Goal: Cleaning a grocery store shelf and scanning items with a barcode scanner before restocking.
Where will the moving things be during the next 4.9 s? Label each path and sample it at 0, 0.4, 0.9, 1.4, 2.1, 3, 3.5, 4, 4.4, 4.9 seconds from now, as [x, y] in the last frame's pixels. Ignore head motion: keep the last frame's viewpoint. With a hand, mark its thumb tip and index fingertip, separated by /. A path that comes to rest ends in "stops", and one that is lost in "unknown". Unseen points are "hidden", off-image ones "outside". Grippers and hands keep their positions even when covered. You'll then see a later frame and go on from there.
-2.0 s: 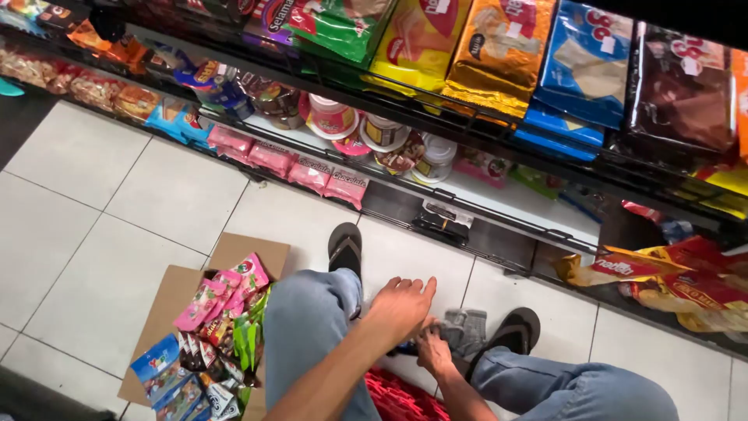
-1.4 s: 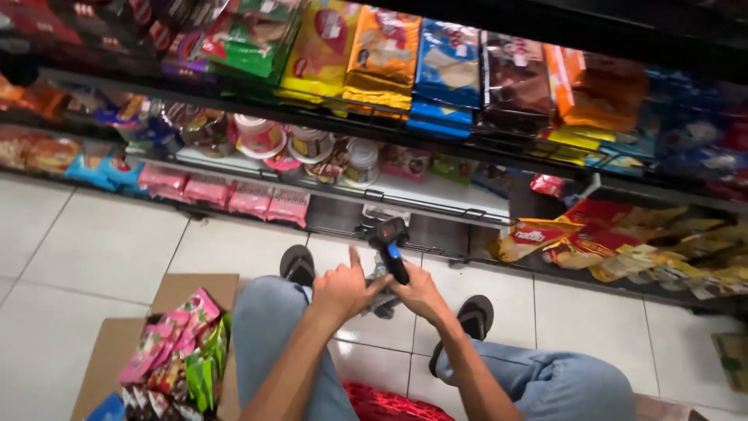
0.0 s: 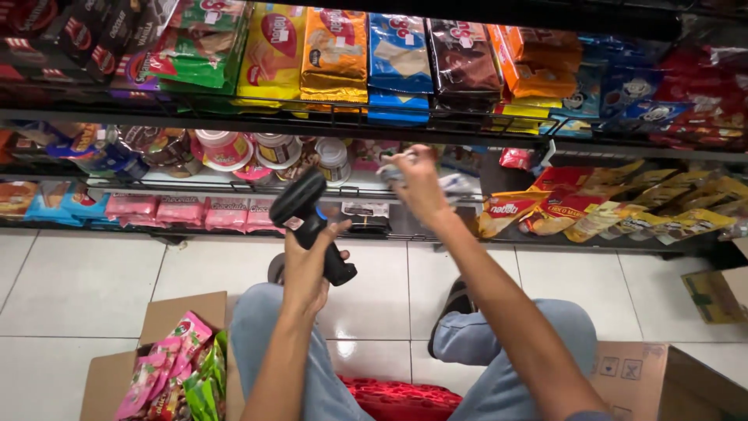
black barcode scanner: [310, 225] [313, 222] [326, 220] [321, 221] [333, 223] [326, 219] [284, 212] [262, 221] [262, 222] [258, 229]
checkered cleaning cloth: [432, 185] [398, 191] [444, 191] [468, 211] [510, 215] [419, 191] [388, 198] [442, 203] [432, 203] [462, 201]
left hand: [333, 226]/[315, 209] [336, 225]/[317, 207] [349, 225]/[338, 211] [345, 226]/[333, 211] [356, 228]/[348, 217] [348, 224]/[335, 209] [305, 211]/[292, 201] [277, 218]/[275, 215] [275, 217]/[273, 215] [264, 221]/[268, 224]
right hand: [389, 183]/[387, 159] [369, 178]/[369, 159] [388, 196]/[386, 189] [439, 196]/[427, 184] [491, 196]/[473, 198] [415, 206]/[386, 198] [374, 222]/[348, 219] [424, 221]/[408, 214] [412, 221]/[395, 215] [439, 221]/[426, 218]

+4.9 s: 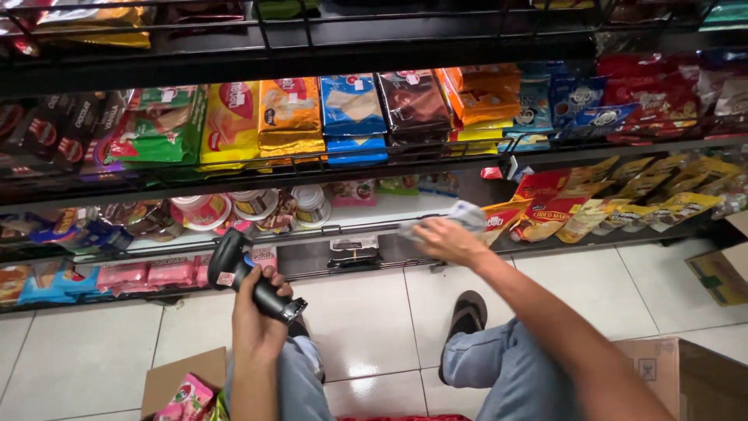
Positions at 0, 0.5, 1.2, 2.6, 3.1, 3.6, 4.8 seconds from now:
checkered cleaning cloth: [450, 222] [422, 233] [479, 223] [345, 234] [435, 227] [394, 234] [432, 243]
left hand: [255, 270]/[260, 271] [260, 261]/[265, 264] [259, 262]/[264, 265] [263, 266]/[268, 270] [251, 274]/[256, 276] [252, 272]/[258, 275] [265, 267]/[273, 254]
right hand: [432, 243]/[419, 242] [407, 251]/[390, 245] [456, 243]/[442, 234] [331, 248]/[305, 238] [421, 237]/[394, 227] [377, 236]/[351, 232] [434, 239]/[419, 219]

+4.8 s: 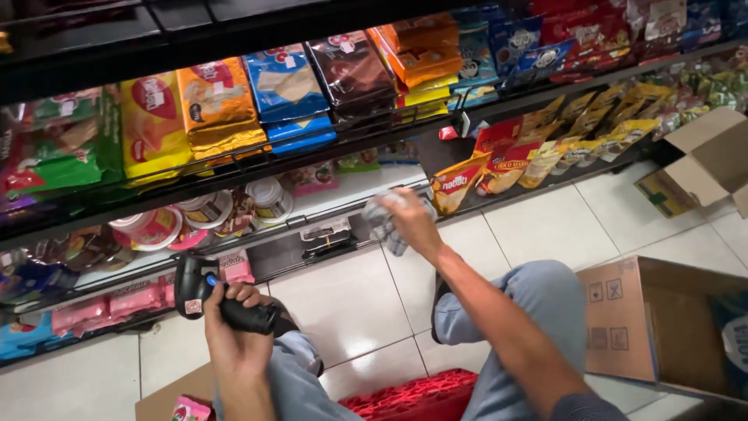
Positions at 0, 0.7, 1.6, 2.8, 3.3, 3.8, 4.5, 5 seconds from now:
black barcode scanner: [219, 299] [214, 300] [196, 313] [200, 304] [337, 268] [504, 325] [504, 335] [490, 317]
checkered cleaning cloth: [395, 219] [379, 231] [403, 223] [290, 291] [428, 214] [400, 246] [377, 262] [342, 341]
left hand: [216, 288]/[223, 271] [209, 289]/[216, 274] [191, 301]/[201, 289] [197, 295]/[203, 294] [342, 297]/[332, 283] [484, 362]/[493, 318] [496, 363]/[490, 314] outside/[388, 396]
right hand: [396, 214]/[377, 197] [384, 230]/[385, 199] [422, 216]/[440, 202] [299, 274]/[296, 251] [420, 200]/[403, 183] [403, 236]/[375, 214] [380, 268]/[346, 249] [363, 339]/[331, 311]

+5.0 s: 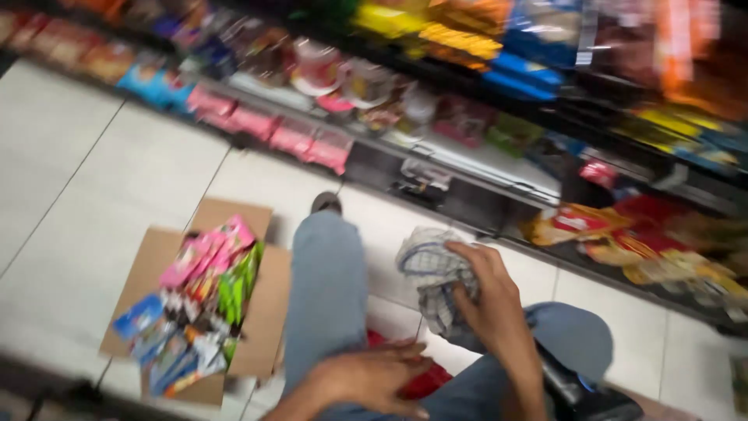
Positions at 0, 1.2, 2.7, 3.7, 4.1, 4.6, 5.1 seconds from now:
checkered cleaning cloth: [437, 278] [384, 308] [401, 283] [491, 230] [458, 241] [465, 240] [450, 249]
pink Yupi candy pouch: [187, 262] [187, 262] [176, 218] [432, 206] [446, 221] [436, 229] [431, 217]
left hand: [423, 419]/[427, 349] [152, 341]/[121, 355] [166, 233]/[164, 236] [406, 195]/[434, 191] [390, 208]/[441, 217] [407, 215]/[444, 222] [390, 194]/[439, 205]
right hand: [454, 290]/[447, 247] [394, 303]/[384, 270] [412, 278]/[421, 248] [476, 241]/[514, 233] [423, 249]/[431, 221] [431, 257]/[445, 222] [434, 272]/[436, 240]

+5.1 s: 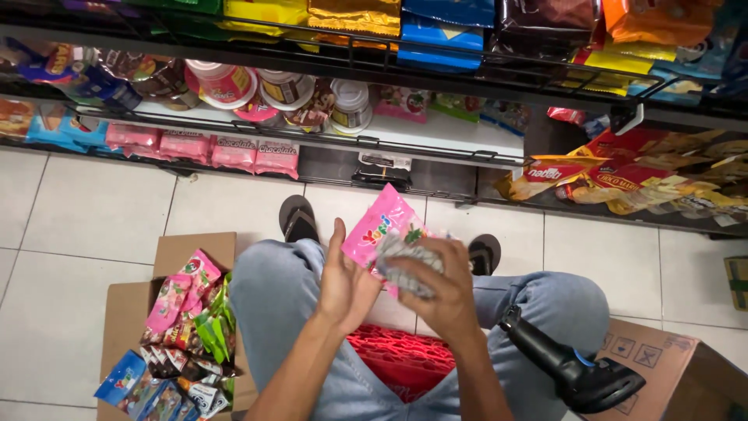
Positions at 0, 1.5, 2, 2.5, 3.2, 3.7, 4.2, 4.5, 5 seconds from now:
checkered cleaning cloth: [411, 264] [429, 233] [445, 244] [403, 263] [404, 269] [393, 276] [394, 276] [410, 265] [411, 246]
pink Yupi candy pouch: [385, 236] [389, 252] [400, 251] [368, 244] [390, 254] [376, 240] [345, 234] [364, 236] [375, 243]
left hand: [336, 220]/[393, 218] [392, 253]/[404, 231] [389, 241]/[398, 231] [336, 228]/[381, 214] [362, 236]/[407, 237] [346, 227]/[394, 227] [307, 220]/[354, 191] [331, 236]/[369, 215] [347, 233]/[384, 217]
right hand: [400, 291]/[393, 261] [407, 245]/[417, 200] [436, 248]/[440, 217] [387, 291]/[383, 258] [382, 296]/[368, 266] [354, 313]/[356, 276] [374, 306]/[366, 277] [378, 285]/[371, 262] [408, 258]/[407, 224]

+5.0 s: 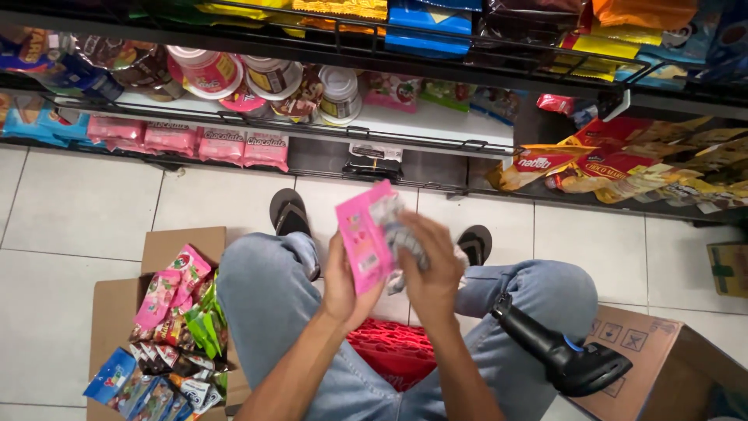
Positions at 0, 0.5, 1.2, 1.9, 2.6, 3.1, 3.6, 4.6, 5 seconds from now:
black barcode scanner: [561, 349] [561, 349] [561, 349] [561, 349] [522, 335] [455, 306] [456, 306] [454, 308] [463, 301]
checkered cleaning cloth: [406, 240] [367, 238] [353, 248] [261, 271] stops
pink Yupi candy pouch: [370, 236] [362, 229] [159, 263] [429, 232] [421, 213] [420, 219] [419, 219] [417, 221] [409, 214]
left hand: [342, 225]/[379, 210] [333, 224]/[368, 211] [57, 323]/[137, 206] [380, 220]/[432, 187] [401, 207]/[440, 182] [396, 209]/[437, 186] [392, 211]/[437, 188] [388, 209]/[434, 189] [381, 204]/[429, 190]
right hand: [403, 250]/[403, 217] [360, 256]/[358, 216] [267, 284]/[265, 239] [548, 321]/[505, 280] [487, 324]/[487, 325] [436, 323]/[440, 315] [437, 323]/[444, 312] [437, 326]/[448, 306] [449, 321]/[459, 314]

